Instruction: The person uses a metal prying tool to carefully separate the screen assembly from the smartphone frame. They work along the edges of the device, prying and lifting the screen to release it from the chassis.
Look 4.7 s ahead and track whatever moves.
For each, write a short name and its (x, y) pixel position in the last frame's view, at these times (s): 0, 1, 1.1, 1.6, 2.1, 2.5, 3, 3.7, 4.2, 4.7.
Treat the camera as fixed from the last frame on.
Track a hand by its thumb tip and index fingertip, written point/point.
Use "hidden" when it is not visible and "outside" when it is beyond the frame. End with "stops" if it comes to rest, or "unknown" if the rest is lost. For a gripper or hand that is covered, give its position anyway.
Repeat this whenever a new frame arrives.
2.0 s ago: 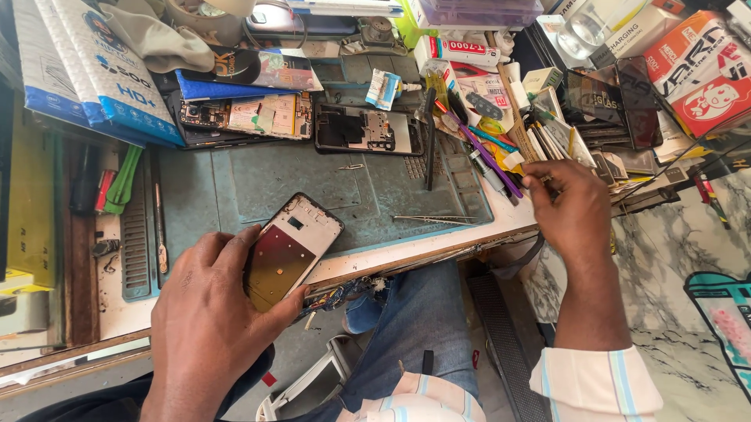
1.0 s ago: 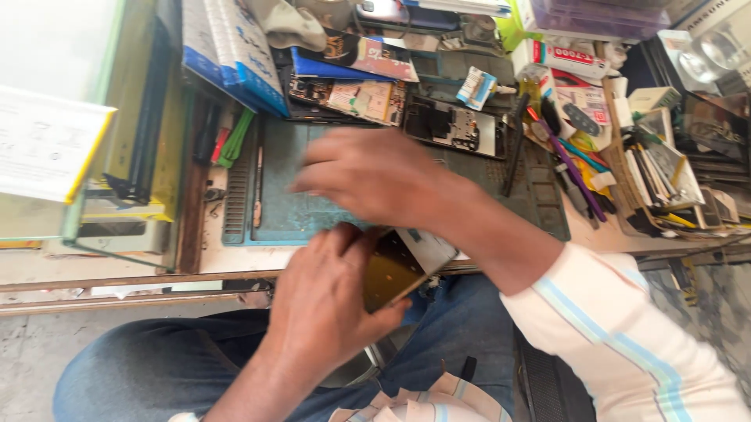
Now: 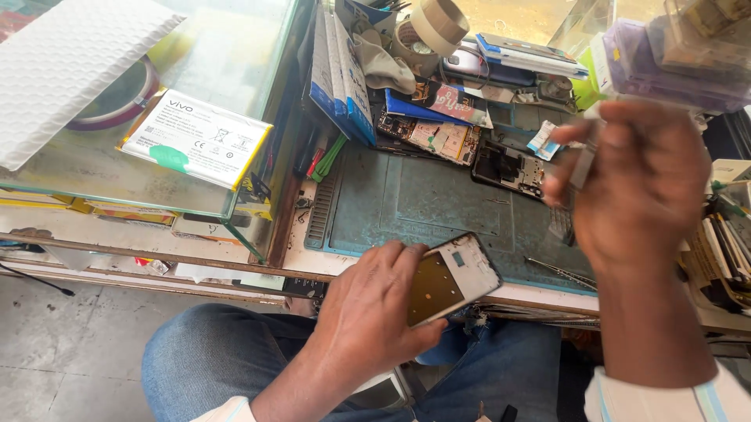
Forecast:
smartphone frame with dark red panel: (446, 282) (429, 272) stops
thin metal prying tool: (583, 162) (529, 313) (527, 313) (501, 293) (502, 293) (500, 284) (494, 277) (502, 287) (544, 304) (532, 297)
right hand: (616, 129)/(621, 104) (493, 286)/(495, 275) (492, 286)/(494, 275) (472, 267)/(478, 262) (471, 266)/(477, 259) (467, 255)/(475, 249) (462, 252)/(470, 246) (469, 258)/(477, 252) (492, 271)/(502, 272) (482, 266)/(494, 265)

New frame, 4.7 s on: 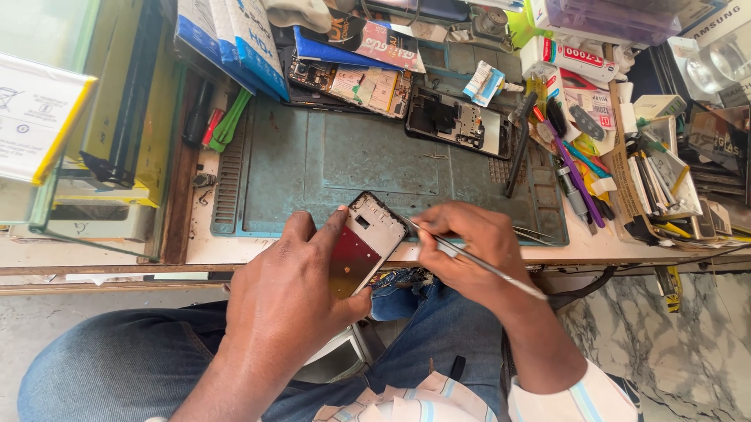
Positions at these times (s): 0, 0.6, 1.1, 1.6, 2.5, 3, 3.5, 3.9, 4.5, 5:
thin metal prying tool: (475, 259) (486, 254) (491, 225) (480, 193) (441, 212) (437, 218) (446, 208) (436, 217) (433, 230) (436, 228)
right hand: (419, 234)/(433, 230) (423, 230)/(438, 228) (427, 221)/(436, 217) (426, 216)/(438, 214) (396, 211)/(397, 199) (392, 213)/(395, 202) (394, 204)/(399, 199) (390, 214)/(393, 205) (382, 216)/(390, 206) (383, 210)/(396, 211)

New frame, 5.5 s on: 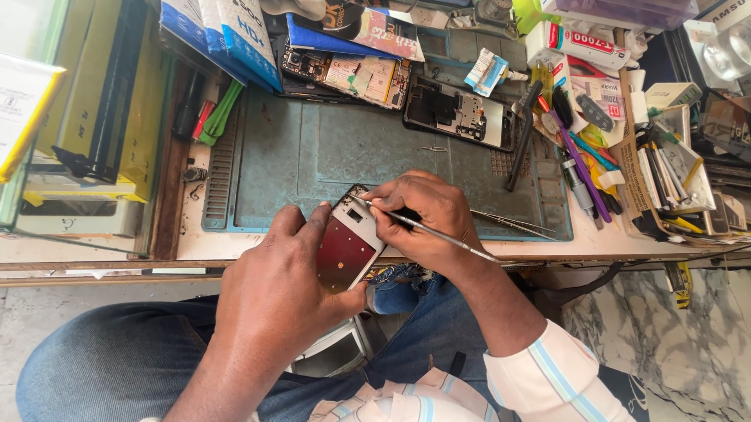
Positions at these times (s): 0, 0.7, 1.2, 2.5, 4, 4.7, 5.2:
thin metal prying tool: (425, 229) (428, 225) (426, 225) (431, 231) (455, 236) (434, 232) (454, 238)
left hand: (362, 296)/(320, 203) (363, 296)/(321, 203) (358, 293)/(316, 212) (356, 296)/(316, 205) (354, 295)/(315, 203) (355, 300)/(313, 207) (362, 285)/(335, 192)
right hand: (375, 208)/(386, 206) (376, 209)/(388, 206) (373, 204)/(387, 206) (383, 204)/(395, 205) (394, 212)/(410, 213) (390, 212)/(399, 213) (408, 213)/(412, 208)

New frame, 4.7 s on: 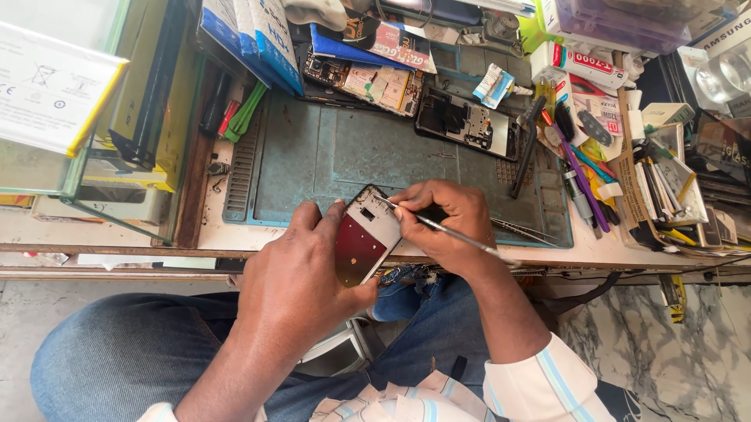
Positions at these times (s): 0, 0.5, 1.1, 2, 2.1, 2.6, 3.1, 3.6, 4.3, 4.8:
smartphone frame with dark red panel: (364, 239) (374, 230) (367, 214) stops
thin metal prying tool: (444, 230) (463, 236) (487, 234) (488, 218) (488, 218) (486, 218) (485, 213) (496, 213) (455, 206) (446, 207)
left hand: (368, 291)/(331, 202) (376, 277)/(353, 188) (350, 251)/(366, 164) (366, 266)/(372, 179) (366, 261)/(372, 178) (364, 270)/(370, 180) stops
right hand: (403, 210)/(411, 211) (420, 211)/(424, 206) (437, 215)/(443, 210) (429, 208)/(440, 202) (431, 208)/(442, 204) (428, 206)/(438, 201) (430, 201)/(442, 197) (435, 204)/(445, 201) (399, 201)/(410, 192) (394, 201)/(406, 191)

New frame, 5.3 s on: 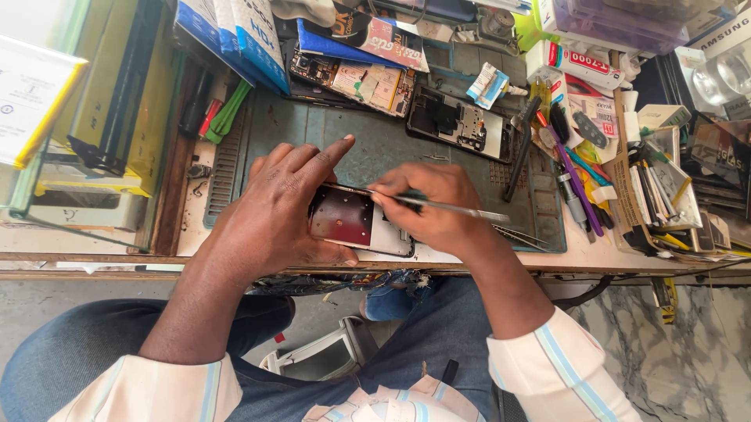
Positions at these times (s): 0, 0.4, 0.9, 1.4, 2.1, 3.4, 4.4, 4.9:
smartphone frame with dark red panel: (352, 219) (348, 218) (345, 217) (346, 217) (346, 218) (331, 221) stops
thin metal prying tool: (432, 204) (433, 205) (430, 203) (438, 205) (465, 202) (379, 199) (362, 202) (352, 188)
left hand: (351, 275)/(348, 136) (346, 270)/(327, 106) (344, 272)/(322, 104) (348, 272)/(317, 104) (349, 275)/(319, 104) (311, 263)/(268, 181) (308, 266)/(259, 181) (314, 269)/(253, 184)
right hand: (378, 202)/(390, 192) (373, 198)/(383, 191) (368, 197)/(381, 189) (379, 201)/(390, 192) (399, 202)/(409, 195) (321, 194)/(334, 183) (302, 194)/(313, 185) (296, 193)/(301, 183)

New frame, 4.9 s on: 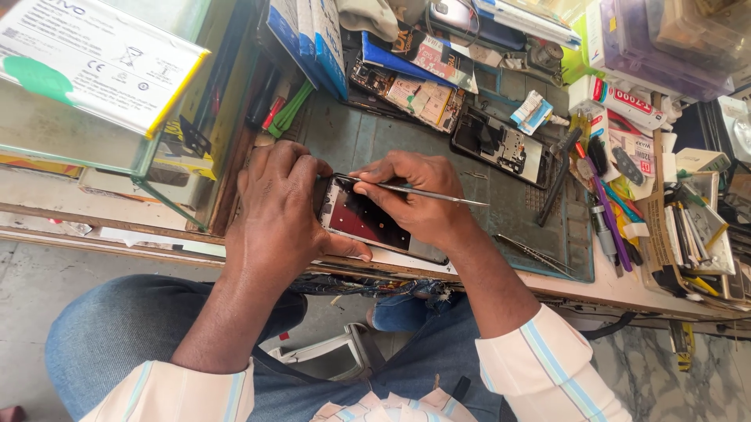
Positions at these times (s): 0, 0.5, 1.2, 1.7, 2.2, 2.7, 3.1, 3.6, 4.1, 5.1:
thin metal prying tool: (413, 191) (433, 204) (419, 198) (414, 208) (416, 208) (414, 209) (415, 214) (409, 211) (414, 214) (454, 231)
left hand: (367, 262)/(323, 176) (346, 198)/(337, 183) (350, 258)/(315, 172) (352, 256)/(318, 199) (353, 257)/(317, 203) (352, 257)/(316, 201) (350, 257)/(313, 208) (349, 257)/(312, 206) (349, 257)/(314, 210) (362, 241)/(334, 235)
right hand: (361, 189)/(367, 180) (374, 200)/(383, 196) (359, 197)/(365, 188) (359, 205)/(365, 197) (358, 202)/(367, 194) (356, 199)/(366, 194) (355, 200)/(364, 193) (356, 198)/(363, 188) (355, 197)/(366, 189) (394, 233)/(405, 229)

